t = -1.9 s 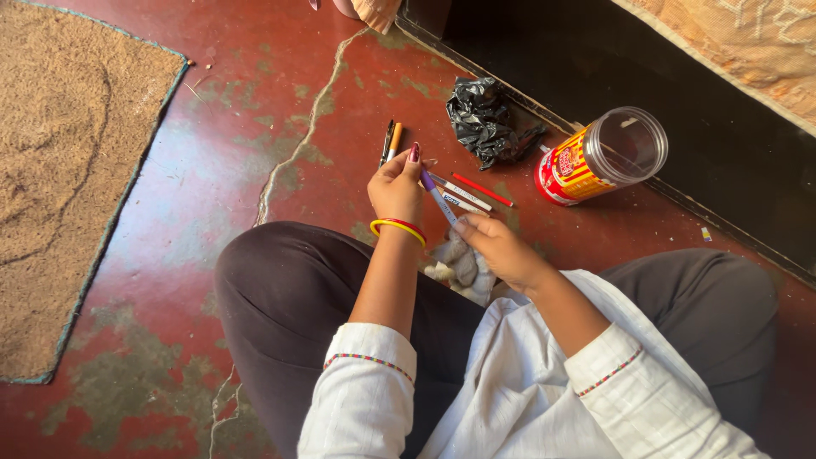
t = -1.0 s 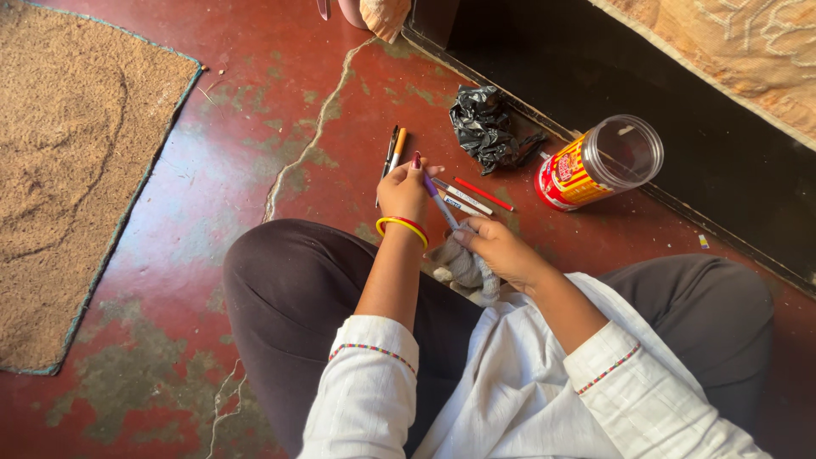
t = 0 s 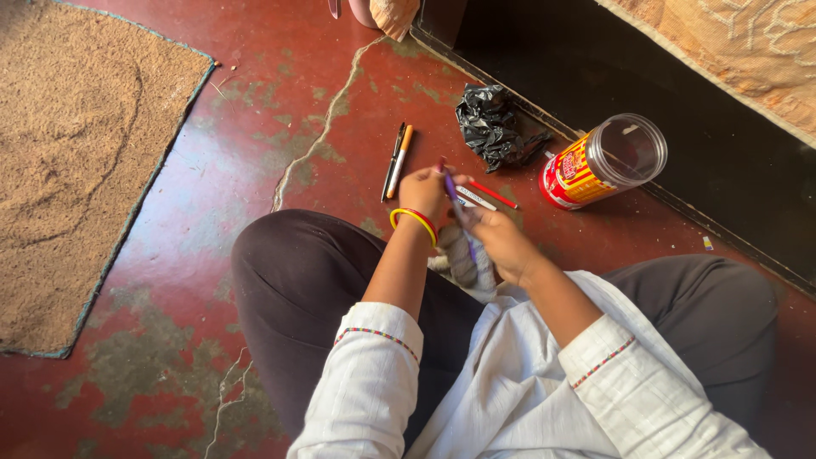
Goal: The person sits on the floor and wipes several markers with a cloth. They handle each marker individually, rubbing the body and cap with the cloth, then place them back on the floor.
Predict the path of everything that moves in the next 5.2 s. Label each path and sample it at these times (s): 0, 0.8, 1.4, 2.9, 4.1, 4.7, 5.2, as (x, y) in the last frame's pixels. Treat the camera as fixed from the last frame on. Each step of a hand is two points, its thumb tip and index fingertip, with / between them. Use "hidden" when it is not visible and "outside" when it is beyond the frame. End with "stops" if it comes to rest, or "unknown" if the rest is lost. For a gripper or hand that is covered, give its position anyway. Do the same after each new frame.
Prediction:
purple-capped marker: (460, 217) (480, 186) (471, 179) (434, 138) stops
peach-capped marker: (468, 203) (468, 203) (468, 203) (492, 202) (540, 222) (535, 221) (518, 200)
off-white wiping cloth: (464, 259) (467, 252) (467, 264) (514, 269) (554, 227) (549, 227) (528, 245)
left hand: (442, 161)/(454, 168) (463, 191)/(469, 189) (448, 180)/(455, 178) (472, 161)/(454, 172) (532, 150)/(530, 158) (521, 162)/(532, 165) (502, 146)/(507, 149)
right hand: (463, 213)/(446, 212) (473, 207)/(455, 204) (460, 215)/(456, 220) (506, 227)/(515, 217) (563, 183)/(571, 182) (535, 193)/(530, 182) (524, 209)/(517, 197)

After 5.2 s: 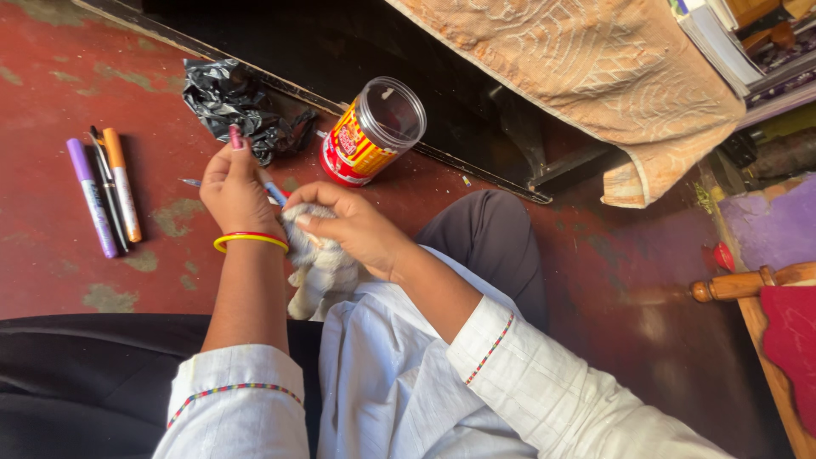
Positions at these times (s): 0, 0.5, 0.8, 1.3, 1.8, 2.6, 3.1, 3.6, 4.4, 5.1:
peach-capped marker: (288, 208) (286, 212) (288, 209) (277, 215) (266, 220) (331, 232) (341, 226) (323, 225) (309, 232) (263, 225)
off-white wiping cloth: (319, 259) (320, 265) (305, 259) (300, 274) (297, 275) (335, 261) (344, 258) (328, 255) (316, 267) (300, 285)
left hand: (243, 144)/(251, 145) (242, 144)/(254, 154) (249, 157)/(255, 156) (244, 168)/(241, 170) (230, 172)/(230, 171) (300, 187)/(296, 179) (316, 181)/(314, 177) (299, 181)/(297, 177) (272, 195)/(259, 182) (229, 201)/(214, 189)
right hand: (299, 221)/(286, 208) (294, 226)/(283, 213) (289, 197)/(279, 189) (285, 220)/(278, 214) (281, 235)/(277, 229) (324, 215)/(318, 204) (331, 209)/(325, 200) (311, 206)/(305, 201) (307, 225)/(298, 215) (287, 253)/(285, 243)

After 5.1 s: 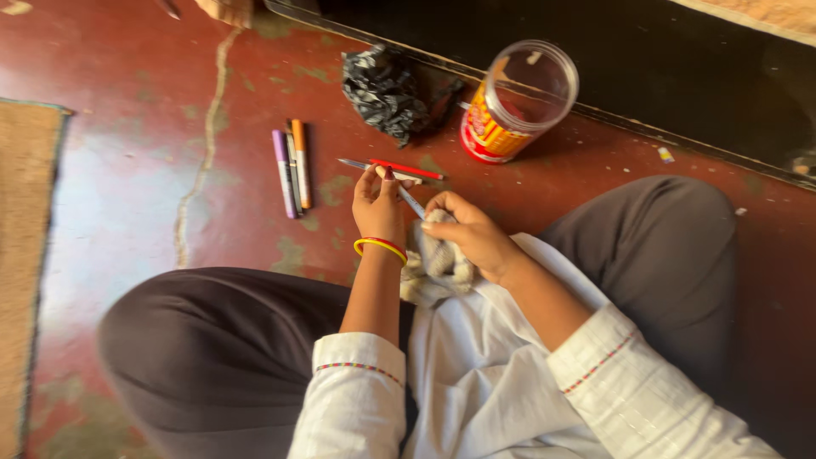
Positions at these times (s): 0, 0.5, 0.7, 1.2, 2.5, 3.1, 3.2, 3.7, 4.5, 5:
peach-capped marker: (411, 201) (421, 198) (433, 188) (412, 184) (415, 191) (413, 198) (413, 197) (413, 203) (409, 195) (411, 193)
off-white wiping cloth: (437, 259) (446, 265) (456, 255) (455, 233) (435, 229) (435, 217) (432, 216) (438, 217) (434, 230) (436, 229)
left hand: (393, 177)/(384, 167) (406, 171)/(403, 165) (430, 180)/(437, 181) (407, 181)/(412, 184) (398, 197)/(416, 191) (397, 192)/(418, 187) (395, 193)/(418, 185) (391, 189)/(417, 182) (383, 185)/(415, 183) (399, 185)/(417, 184)
right hand: (428, 228)/(428, 219) (434, 229)/(433, 217) (440, 211)/(436, 199) (468, 199)/(474, 179) (426, 195)/(418, 179) (426, 169)/(420, 155) (422, 169)/(416, 154) (426, 170)/(422, 156) (420, 183)/(412, 169) (424, 182)/(416, 169)

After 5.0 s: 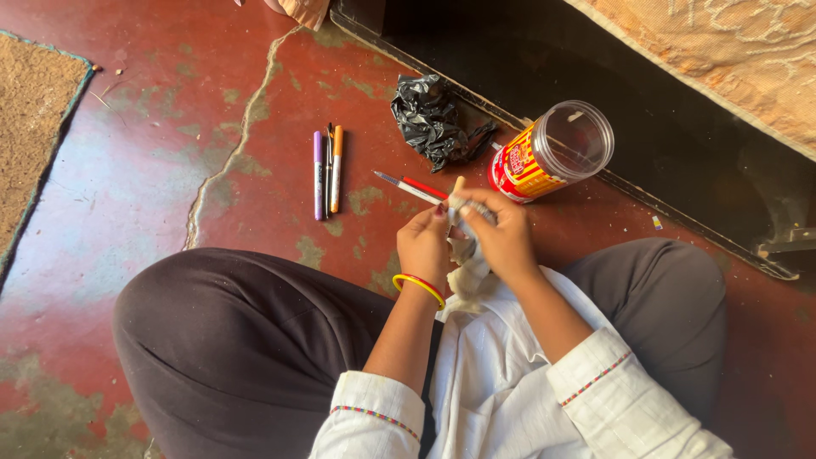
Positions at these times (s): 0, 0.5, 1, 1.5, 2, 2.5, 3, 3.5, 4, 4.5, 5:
peach-capped marker: (447, 217) (454, 224) (452, 228) (453, 225) (447, 223) (445, 226) (450, 216) (462, 215) (459, 209) (455, 235) (448, 216)
off-white wiping cloth: (468, 255) (475, 250) (476, 243) (476, 237) (471, 235) (466, 240) (464, 213) (463, 211) (457, 255) (446, 258) (454, 267)
left hand: (437, 207)/(452, 209) (460, 220)/(460, 214) (459, 232)/(455, 217) (455, 230)/(452, 214) (449, 229)/(447, 212) (446, 232)/(444, 212) (457, 236)/(448, 208) (456, 235)/(452, 235) (418, 186)/(407, 182) (434, 175)/(446, 176) (432, 160)/(434, 170)
right hand: (465, 209)/(459, 194) (473, 200)/(468, 186) (474, 198)/(468, 186) (473, 197)/(467, 184) (465, 194)/(459, 181) (461, 200)/(454, 186) (470, 176)/(462, 166) (483, 173)/(477, 173) (450, 198)/(438, 194) (445, 198)/(427, 189) (439, 215)/(434, 207)

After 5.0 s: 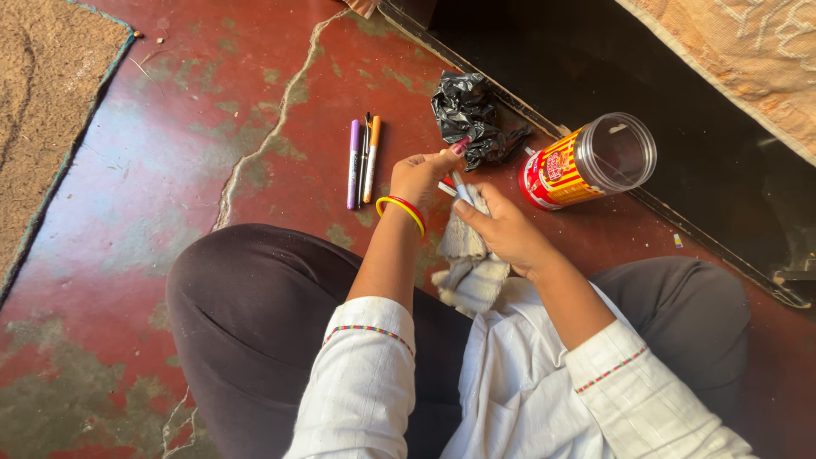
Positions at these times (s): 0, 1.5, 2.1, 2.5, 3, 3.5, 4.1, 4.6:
peach-capped marker: (469, 207) (463, 199) (482, 234) (447, 199) (453, 180) (442, 172) (468, 207) (477, 200)
off-white wiping cloth: (471, 258) (473, 275) (463, 253) (461, 281) (471, 268) (484, 261) (488, 234) (488, 231)
left hand: (459, 150)/(459, 160) (449, 147)/(448, 163) (460, 166)/(468, 170) (435, 141)/(432, 156) (437, 142)/(442, 145) (446, 161)/(448, 168) (429, 178)/(471, 192) (422, 164)/(473, 194)
right hand: (462, 204)/(456, 197) (469, 210)/(453, 211) (474, 166)/(447, 175) (457, 216)/(443, 226) (470, 201)/(451, 196) (515, 205)/(495, 200) (489, 218)/(479, 196) (488, 224)/(473, 202)

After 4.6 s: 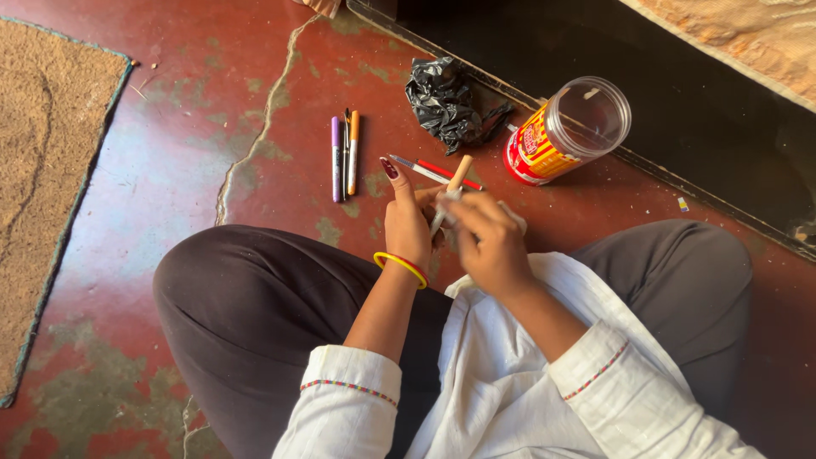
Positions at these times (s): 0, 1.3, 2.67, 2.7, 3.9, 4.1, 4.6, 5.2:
peach-capped marker: (449, 196) (411, 176) (412, 170) (417, 172) (432, 179) (447, 182) (455, 214) (461, 220)
off-white wiping cloth: (462, 226) (462, 242) (458, 230) (459, 226) (464, 238) (468, 227) (471, 263) (462, 269)
left hand: (387, 167)/(451, 190) (399, 155)/(422, 148) (346, 161)/(421, 125) (347, 162)/(424, 126) (386, 164)/(445, 150) (412, 175)/(458, 165) (445, 183)/(450, 183) (452, 195)/(453, 189)
right hand: (461, 219)/(443, 199) (442, 228)/(431, 213) (435, 208)/(430, 194) (433, 201)/(428, 188) (444, 210)/(442, 194) (451, 200)/(455, 187) (461, 231)/(464, 219) (469, 213)/(461, 218)

